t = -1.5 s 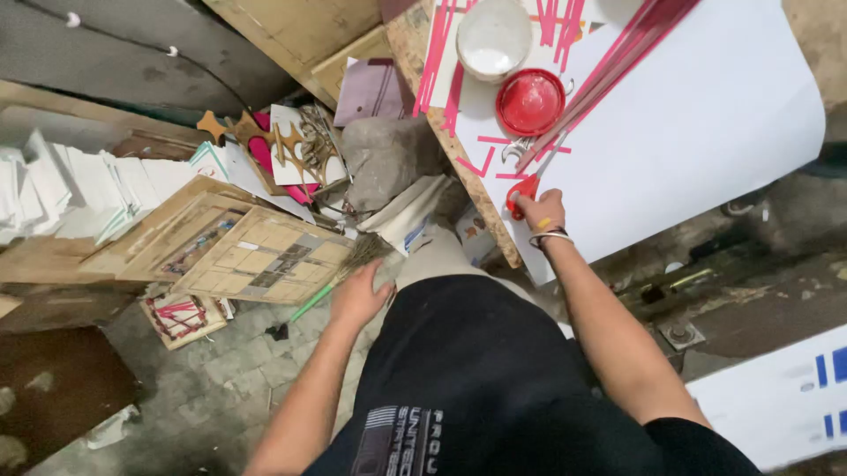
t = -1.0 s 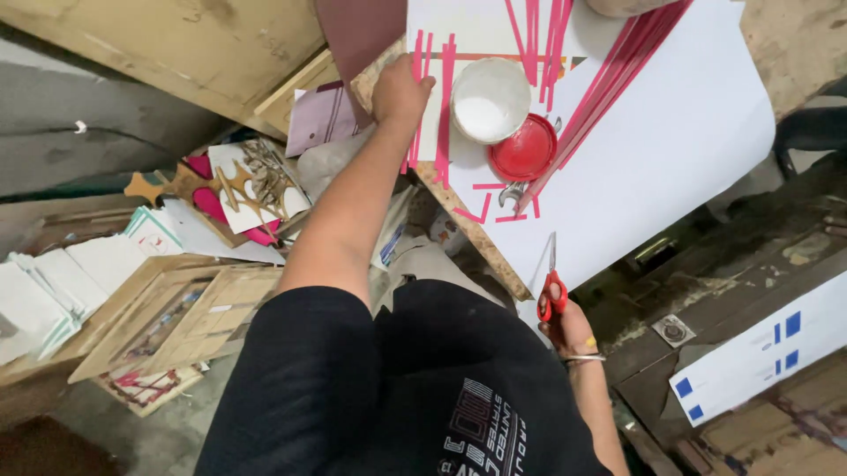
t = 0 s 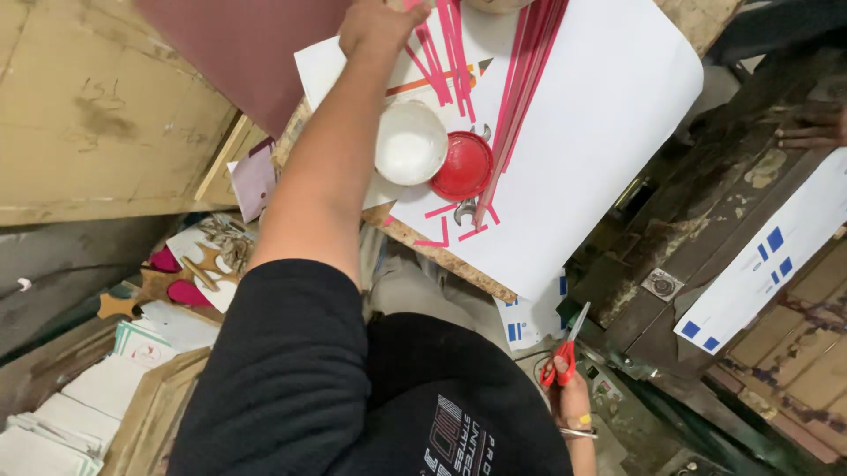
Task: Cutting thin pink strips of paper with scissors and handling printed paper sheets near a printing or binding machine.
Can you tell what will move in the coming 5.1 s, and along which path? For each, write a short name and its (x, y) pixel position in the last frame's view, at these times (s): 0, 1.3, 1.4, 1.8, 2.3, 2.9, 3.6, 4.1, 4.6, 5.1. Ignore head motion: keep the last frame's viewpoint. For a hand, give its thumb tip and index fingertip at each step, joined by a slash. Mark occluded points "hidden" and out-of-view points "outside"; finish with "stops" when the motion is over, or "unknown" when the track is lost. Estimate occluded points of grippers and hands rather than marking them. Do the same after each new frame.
red-handled scissors: (568, 346) (590, 350) (596, 347) (598, 330) (606, 331) (613, 357) (644, 351) (721, 421) (715, 425) (760, 447)
bunch of short pink strips: (421, 20) hidden hidden (538, 198) (517, 186) (530, 204) stops
thin pink strip: hidden hidden hidden hidden hidden hidden (549, 188) outside outside outside
right hand: (561, 358)/(552, 365) (577, 363)/(569, 362) (580, 364)/(573, 360) (578, 351)/(569, 343) (588, 353)/(579, 345) (587, 381)/(582, 369) (612, 374)/(605, 369) (678, 467)/(665, 410) (661, 445)/(657, 426) (709, 463)/(692, 430)

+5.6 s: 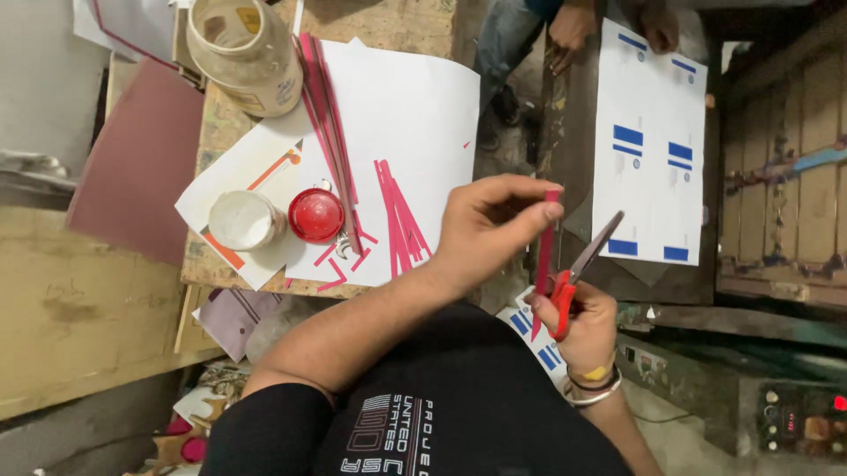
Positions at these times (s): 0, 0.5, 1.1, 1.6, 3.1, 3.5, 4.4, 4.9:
red-handled scissors: (572, 275) (577, 288) (569, 282) (596, 283) (538, 274) (531, 269) (549, 271) (587, 264)
thin pink strip: (544, 264) (560, 284) (550, 270) (421, 180) (398, 139) stops
thin pink strip: hidden hidden hidden hidden (381, 201) (496, 250) (527, 263) (561, 238)
left hand: (553, 217)/(557, 191) (586, 239)/(594, 216) (560, 221)/(565, 190) (416, 212)/(410, 210) (392, 180)/(390, 174) (518, 207)/(524, 184) (545, 225)/(551, 197) (546, 282)/(555, 246)
right hand: (536, 306)/(541, 297) (545, 334)/(550, 314) (540, 314)/(549, 308) (568, 308)/(577, 308) (521, 304)/(524, 302) (510, 310)/(512, 295) (523, 303)/(529, 302) (549, 291)/(554, 285)

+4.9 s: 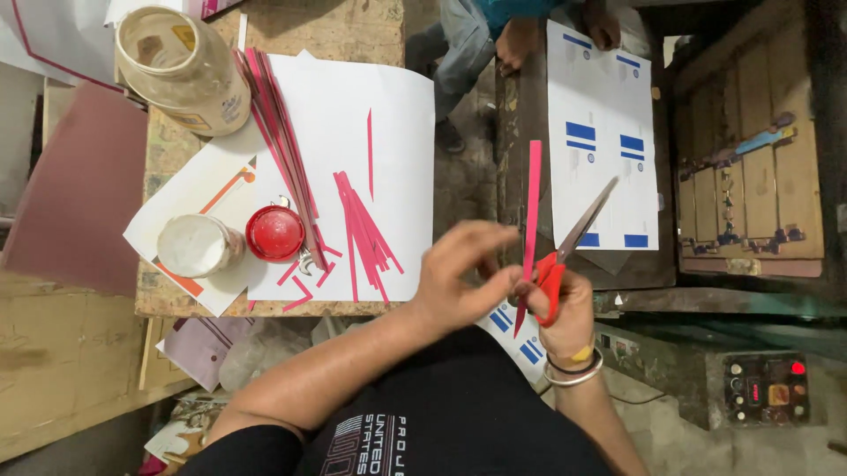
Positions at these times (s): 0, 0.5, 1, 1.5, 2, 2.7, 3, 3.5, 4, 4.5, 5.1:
red-handled scissors: (560, 257) (541, 272) (542, 275) (535, 271) (576, 248) (543, 303) (535, 297) (511, 256) (533, 239) (524, 274) (537, 276)
thin pink strip: (529, 235) (506, 277) (512, 273) (507, 261) (324, 169) (350, 134) stops
thin pink strip: hidden hidden hidden hidden hidden hidden (354, 212) (391, 208) (485, 273) (492, 269) (501, 271)
left hand: (519, 280)/(523, 244) (529, 221)/(532, 194) (544, 233)/(551, 206) (523, 222)/(524, 186) (357, 185)/(353, 183) (356, 186)/(342, 183) (344, 191)/(338, 185) (371, 158)/(365, 141) (479, 188)/(471, 160) (521, 220)/(529, 198) (531, 226)/(540, 204)
right hand: (525, 286)/(530, 279) (523, 328)/(515, 302) (510, 312)/(520, 311) (510, 300)/(517, 295) (549, 271)/(551, 278) (519, 322)/(519, 330) (509, 314)/(513, 317) (485, 282)/(490, 275) (491, 269)/(497, 260) (493, 318)/(499, 298) (498, 308)/(510, 304)

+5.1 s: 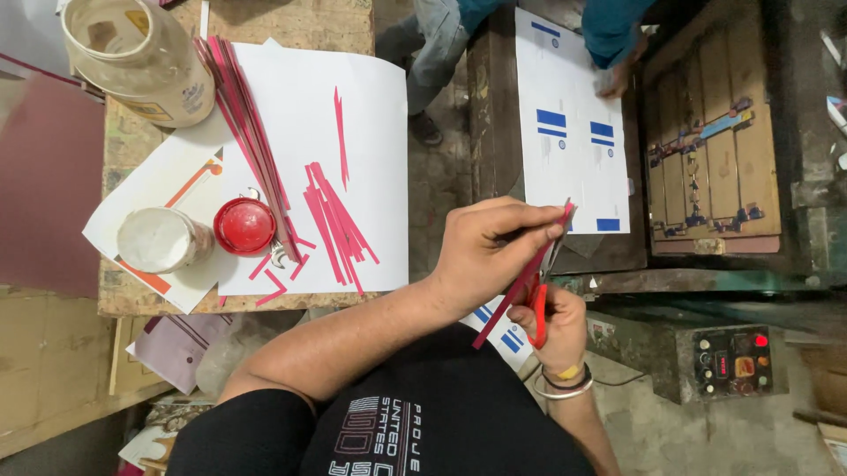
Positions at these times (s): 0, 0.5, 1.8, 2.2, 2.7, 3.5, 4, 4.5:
thin pink strip: (523, 278) (526, 264) (529, 280) (530, 284) (528, 272) (337, 144) (333, 128) (333, 128)
thin pink strip: hidden hidden hidden hidden hidden hidden (323, 231) (324, 210)
left hand: (552, 232)/(560, 210) (542, 223)/(545, 203) (551, 232)/(555, 208) (559, 238)/(568, 217) (555, 234)/(564, 211) (343, 178)/(337, 177) (327, 212)/(314, 209) (320, 202)/(319, 205)
right hand: (508, 311)/(518, 306) (506, 305)/(514, 302) (519, 334)/(523, 309) (522, 333)/(524, 302) (517, 316)/(524, 305) (533, 303)/(538, 303) (521, 302)/(528, 303) (516, 302)/(522, 301)

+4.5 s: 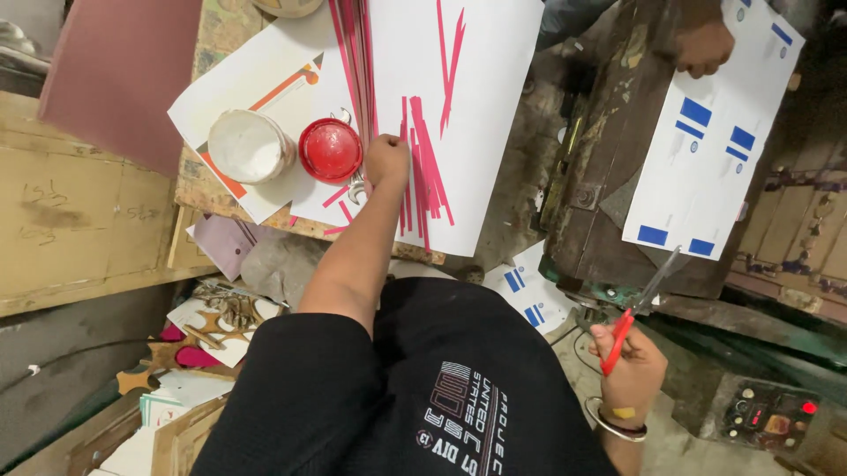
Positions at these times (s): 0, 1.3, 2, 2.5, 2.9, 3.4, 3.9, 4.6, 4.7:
red-handled scissors: (631, 312) (641, 336) (700, 329) (648, 345) (645, 342) (637, 326) (693, 335) (631, 317) (628, 318)
thin pink strip: (404, 152) (674, 388) (670, 311) (659, 415) (660, 405) (664, 378) (477, 77) (444, 68) (444, 68)
left hand: (402, 143)/(399, 144) (722, 355)/(751, 326) (648, 398)/(676, 381) (740, 377)/(755, 350) (733, 364)/(759, 344) (717, 343)/(740, 314) (436, 123)/(427, 120) (393, 143)/(394, 135) (396, 144)/(394, 132)
right hand: (597, 328)/(603, 328) (590, 361)/(596, 356) (631, 341)/(641, 334) (609, 406)/(598, 353) (596, 376)/(599, 348) (587, 352)/(596, 346) (643, 344)/(641, 347) (593, 333)/(597, 337) (590, 332)/(594, 336)

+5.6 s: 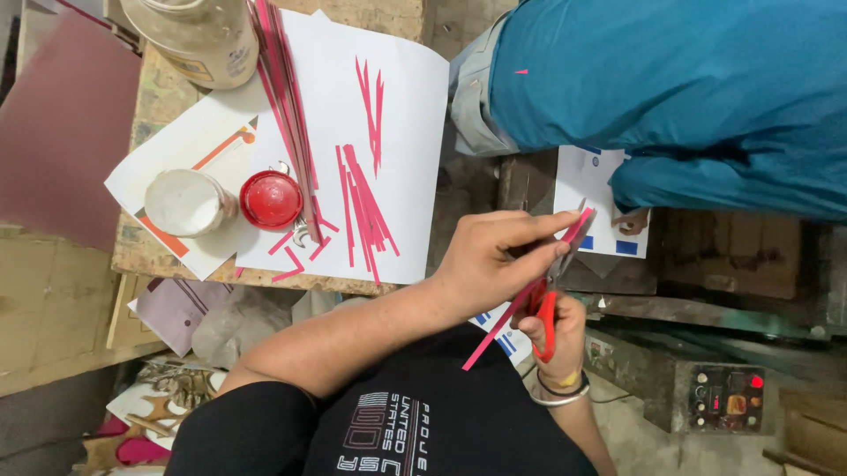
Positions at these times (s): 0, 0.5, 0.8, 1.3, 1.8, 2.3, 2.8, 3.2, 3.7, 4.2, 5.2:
red-handled scissors: (552, 283) (552, 284) (565, 282) (577, 290) (562, 291) (561, 294) (565, 287) (580, 292) (565, 295) (557, 294) (542, 281)
thin pink strip: (528, 290) (543, 282) (565, 261) (533, 260) (543, 277) (555, 296) (538, 280) (386, 134) stops
thin pink strip: hidden hidden hidden hidden hidden hidden hidden hidden (351, 202) (356, 206) (472, 188)
left hand: (559, 249)/(577, 211) (566, 254)/(584, 218) (562, 265)/(576, 237) (550, 233)/(539, 183) (570, 235)/(575, 218) (590, 253)/(601, 232) (557, 225)/(563, 208) (367, 116)/(356, 103) (341, 179)/(343, 177) (350, 179)/(343, 172) (467, 179)/(454, 122)
right hand: (525, 329)/(521, 304) (520, 316)/(523, 311) (536, 319)/(531, 309) (533, 305)/(540, 299) (524, 325)/(529, 311) (524, 329)/(530, 315) (531, 319)/(539, 318) (546, 315)/(549, 317) (534, 316)/(537, 318) (529, 318)/(532, 321) (516, 311)/(522, 308)

